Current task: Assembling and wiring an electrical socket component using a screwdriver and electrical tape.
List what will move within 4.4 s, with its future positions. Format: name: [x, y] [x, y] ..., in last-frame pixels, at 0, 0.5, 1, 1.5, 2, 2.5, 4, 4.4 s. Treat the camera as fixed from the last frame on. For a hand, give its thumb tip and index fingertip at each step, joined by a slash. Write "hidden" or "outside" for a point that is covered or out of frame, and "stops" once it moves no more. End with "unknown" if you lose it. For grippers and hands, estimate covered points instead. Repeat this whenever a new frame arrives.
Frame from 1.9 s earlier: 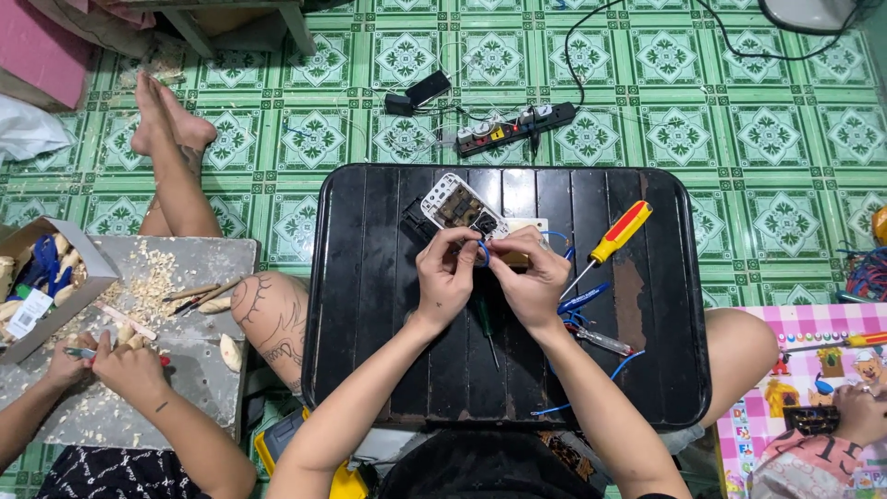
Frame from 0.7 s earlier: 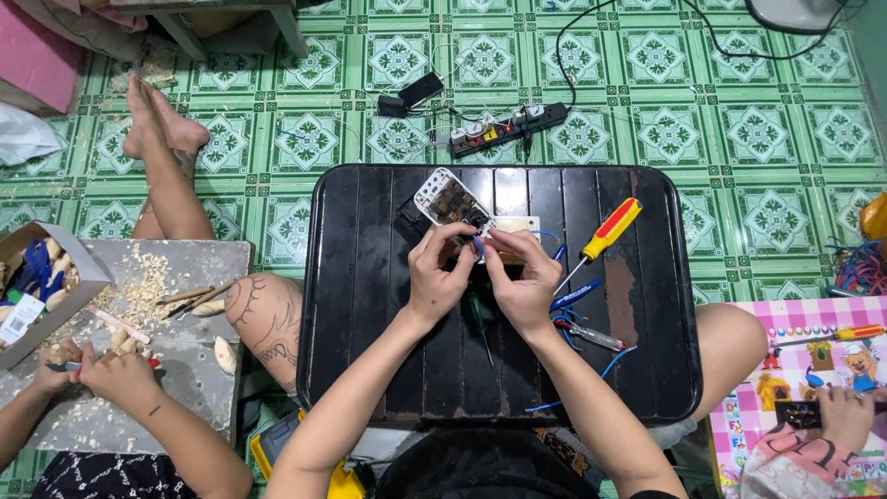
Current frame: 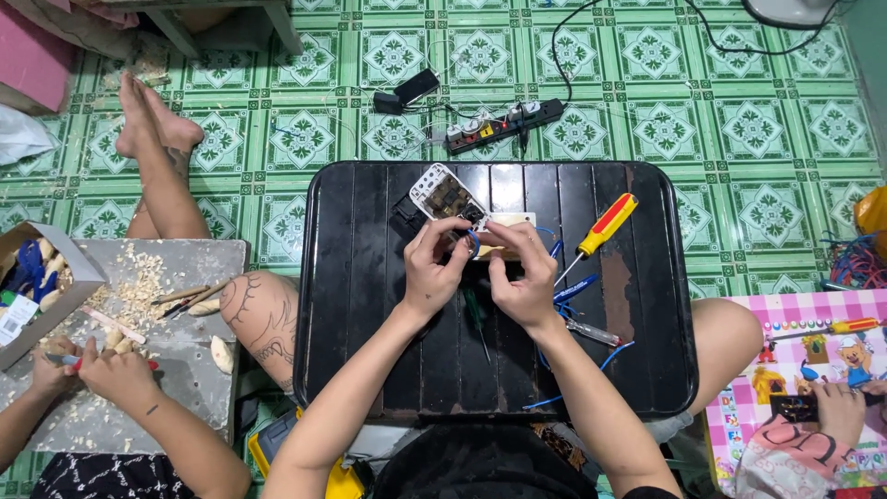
white open socket with blue wires: [448, 198] [441, 194] [440, 195] [435, 198] stops
clear tester screwdriver with red shaft: [589, 331] [589, 331] [589, 331] [592, 315] [512, 262] [572, 319] [489, 252] [491, 252]
short curved blue wire: hidden hidden hidden hidden [509, 240] [475, 376] stops
left hand: [462, 237]/[467, 224] [453, 226]/[456, 214] stops
right hand: [493, 248]/[482, 221] [621, 258]/[606, 253] [584, 294]/[585, 297] [593, 322]/[586, 313] [516, 271]/[517, 254] [589, 329]/[575, 316] [502, 250]/[487, 250] [502, 250]/[489, 246]

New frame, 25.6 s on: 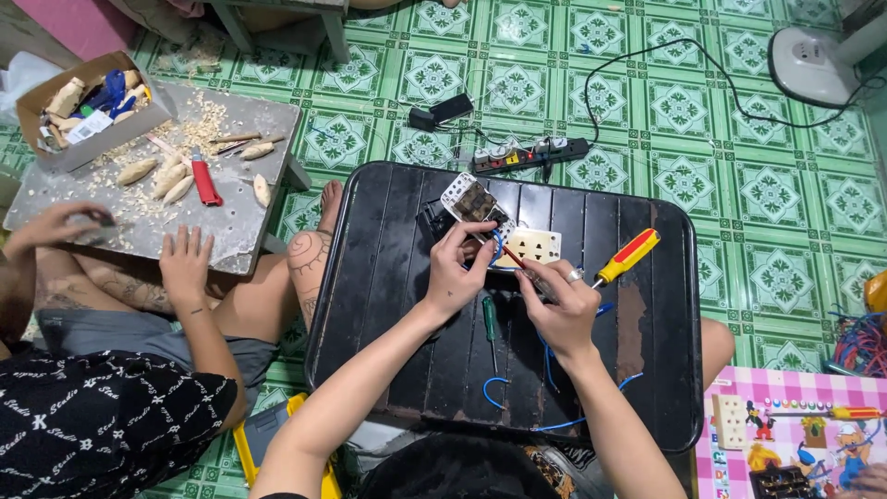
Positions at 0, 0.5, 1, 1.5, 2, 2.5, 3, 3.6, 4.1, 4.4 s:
white open socket with blue wires: [475, 205] [475, 205] [475, 206] [474, 205] [497, 226] [509, 234] [517, 227] stops
clear tester screwdriver with red shaft: [529, 273] [531, 273] [531, 274] [537, 274] [603, 251] [619, 239] [473, 397] [454, 419] [635, 363] [639, 361]
left hand: [488, 241]/[494, 223] [489, 242]/[495, 224] [492, 243]/[496, 225] [494, 243]/[497, 226] [512, 267]/[500, 229] [518, 264]/[496, 202] [231, 223]/[240, 203] [305, 262]/[365, 263] [441, 326]/[426, 272] [434, 312]/[424, 276]
right hand: [519, 269]/[522, 261] [520, 268]/[522, 261] [518, 270]/[521, 262] [523, 273]/[522, 263] [595, 250]/[597, 238] [602, 244]/[597, 241] [453, 396]/[459, 404] [435, 423]/[449, 423] [626, 352]/[615, 351] [628, 354]/[616, 351]

